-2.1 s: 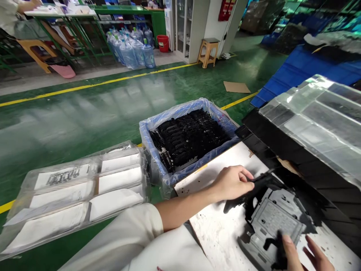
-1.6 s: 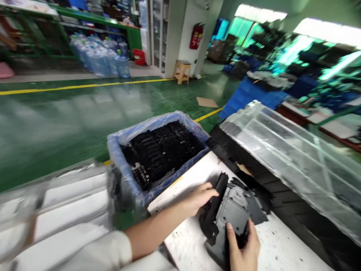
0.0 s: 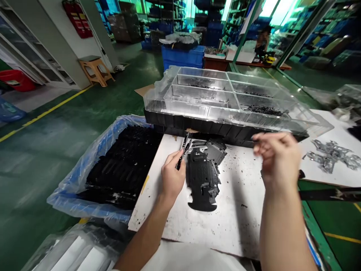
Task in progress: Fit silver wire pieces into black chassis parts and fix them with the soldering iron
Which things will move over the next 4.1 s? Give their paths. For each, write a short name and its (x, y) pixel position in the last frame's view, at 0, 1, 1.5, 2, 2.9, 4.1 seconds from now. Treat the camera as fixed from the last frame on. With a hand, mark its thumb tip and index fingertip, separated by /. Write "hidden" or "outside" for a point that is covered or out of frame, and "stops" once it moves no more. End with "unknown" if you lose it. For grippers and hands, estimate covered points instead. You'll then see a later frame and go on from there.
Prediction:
black chassis plate: (183, 151) (176, 164) (169, 161) (162, 158) stops
black chassis plate: hidden (158, 161) (162, 154) (193, 197) (220, 203) (183, 194)
thin dark wire piece: hidden (224, 186) (228, 194) (230, 193) (233, 191) hidden
left hand: (183, 159)/(185, 149) (159, 164)/(158, 159) (162, 160)/(159, 151) (204, 183)/(201, 180) (212, 179)/(229, 179) (176, 184)/(189, 175)
right hand: (261, 137)/(261, 135) (231, 189)/(232, 191) (238, 196)/(239, 198) (234, 185)/(217, 205) (236, 196)/(234, 188) (262, 104)/(266, 106)

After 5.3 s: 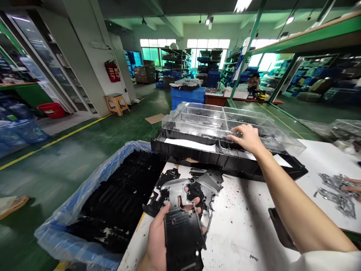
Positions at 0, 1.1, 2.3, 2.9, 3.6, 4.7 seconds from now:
black chassis plate: (183, 226) (196, 242) (198, 229) (203, 246) (258, 269) (284, 262)
bent silver wire: hidden (237, 147) (289, 216) outside (305, 254) (258, 243)
left hand: (175, 202)/(186, 198) (181, 194)/(209, 197) (187, 203)/(191, 203) (191, 218)/(192, 214) (238, 220)/(238, 219) (256, 221)/(250, 229)
right hand: (228, 135)/(234, 135) (238, 147)/(242, 149) (283, 223)/(286, 226) outside (283, 250)/(285, 247) (272, 263)/(266, 254)

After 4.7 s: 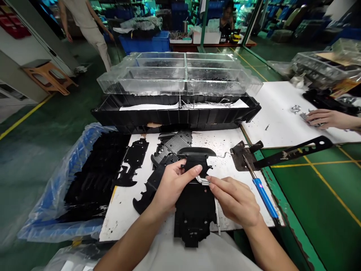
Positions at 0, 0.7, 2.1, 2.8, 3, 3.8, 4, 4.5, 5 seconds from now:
black chassis plate: (195, 199) (203, 182) (232, 201) (209, 183) stops
black chassis plate: hidden hidden (171, 179) (144, 185) (138, 199) (152, 209) (168, 213) (182, 194) (182, 196)
bent silver wire: (205, 181) (208, 170) (239, 189) (232, 188) hidden hidden hidden hidden hidden
bent silver wire: (188, 209) (188, 209) (188, 209) (195, 185) (195, 183) (179, 195) (171, 183) (182, 188) (176, 189)
left hand: (202, 166)/(199, 173) (202, 158)/(193, 166) (176, 177)/(171, 167) (143, 186)/(151, 171) (113, 186)/(152, 176) unknown
right hand: (217, 190)/(207, 188) (214, 187)/(215, 192) (243, 203)/(247, 216) (201, 195)/(202, 195) (205, 191)/(207, 193) (194, 184)/(195, 187) (192, 180)/(194, 184) (211, 192)/(208, 204) (204, 194)/(202, 204)

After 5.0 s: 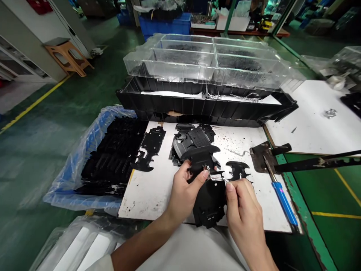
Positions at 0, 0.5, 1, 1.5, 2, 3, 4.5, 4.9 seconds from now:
black chassis plate: (206, 187) (206, 189) (208, 190) (207, 191) (207, 194) (202, 187) (238, 175) (238, 175)
bent silver wire: (220, 178) (218, 177) (221, 178) (220, 181) (221, 181) (218, 175) (250, 187) (250, 187)
bent silver wire: hidden hidden hidden hidden hidden hidden (206, 186) (239, 174)
left hand: (209, 169)/(206, 159) (207, 169)/(208, 159) (208, 167)/(209, 162) (209, 169)/(210, 165) (212, 168)/(210, 169) (206, 160)/(204, 156) (198, 170)/(197, 167) (195, 169)/(190, 154)
right hand: (230, 188)/(227, 198) (228, 186)/(225, 197) (231, 187)/(228, 199) (231, 186)/(229, 200) (231, 189)/(228, 200) (223, 189)/(226, 195) (209, 198)/(207, 197) (235, 174)/(239, 176)

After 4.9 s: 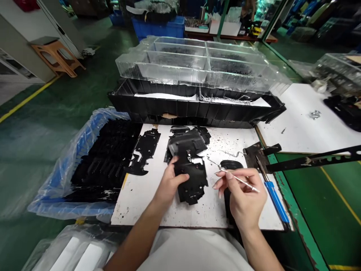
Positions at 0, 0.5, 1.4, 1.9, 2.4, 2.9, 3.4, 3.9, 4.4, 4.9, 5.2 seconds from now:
black chassis plate: (190, 175) (214, 191) (222, 184) (232, 190) outside outside (204, 262) (195, 239) (189, 228) (204, 223) (245, 220)
bent silver wire: (232, 176) (224, 174) (224, 172) (225, 171) (224, 200) (223, 204) (214, 198) (210, 195) (205, 189) (212, 188) (248, 194)
left hand: (190, 172)/(185, 156) (209, 166)/(210, 164) (210, 162)/(211, 171) (221, 162)/(206, 173) (216, 201)/(212, 194) (205, 206)/(208, 195) (202, 194)/(202, 191) (196, 189)/(197, 183) (191, 182)/(192, 178) (205, 175)/(203, 177) (222, 183)/(217, 184)
right hand: (229, 177)/(233, 178) (227, 184)/(232, 184) (229, 183)/(236, 182) (239, 188)/(236, 184) (235, 218)/(241, 229) (235, 226)/(240, 238) (224, 216)/(223, 222) (218, 215)/(216, 220) (209, 208)/(211, 216) (222, 209)/(220, 216) (250, 209)/(253, 219)

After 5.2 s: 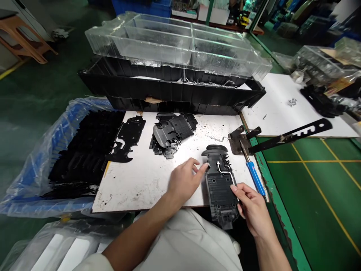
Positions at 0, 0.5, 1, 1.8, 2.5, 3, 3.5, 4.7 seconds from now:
black chassis plate: (221, 188) (223, 178) (212, 173) stops
black chassis plate: (173, 130) (174, 128) (168, 131) (141, 123) (158, 193) (173, 167) (178, 177) (175, 169)
bent silver wire: (217, 139) (217, 139) (207, 130) (216, 149) (179, 182) (182, 155) (187, 162) (187, 155)
left hand: (204, 163)/(201, 166) (171, 131)/(159, 118) (159, 127)/(159, 127) (142, 123)/(148, 117) (123, 169)/(154, 174) (146, 146)/(153, 144) (170, 156)/(173, 151) (166, 144)/(166, 148)
right hand: (230, 185)/(234, 194) (232, 175)/(237, 178) (201, 136)/(205, 130) (225, 163)/(224, 148) (182, 172)/(187, 181) (193, 157)/(190, 164) (193, 162)/(190, 168) (194, 167)/(199, 167)

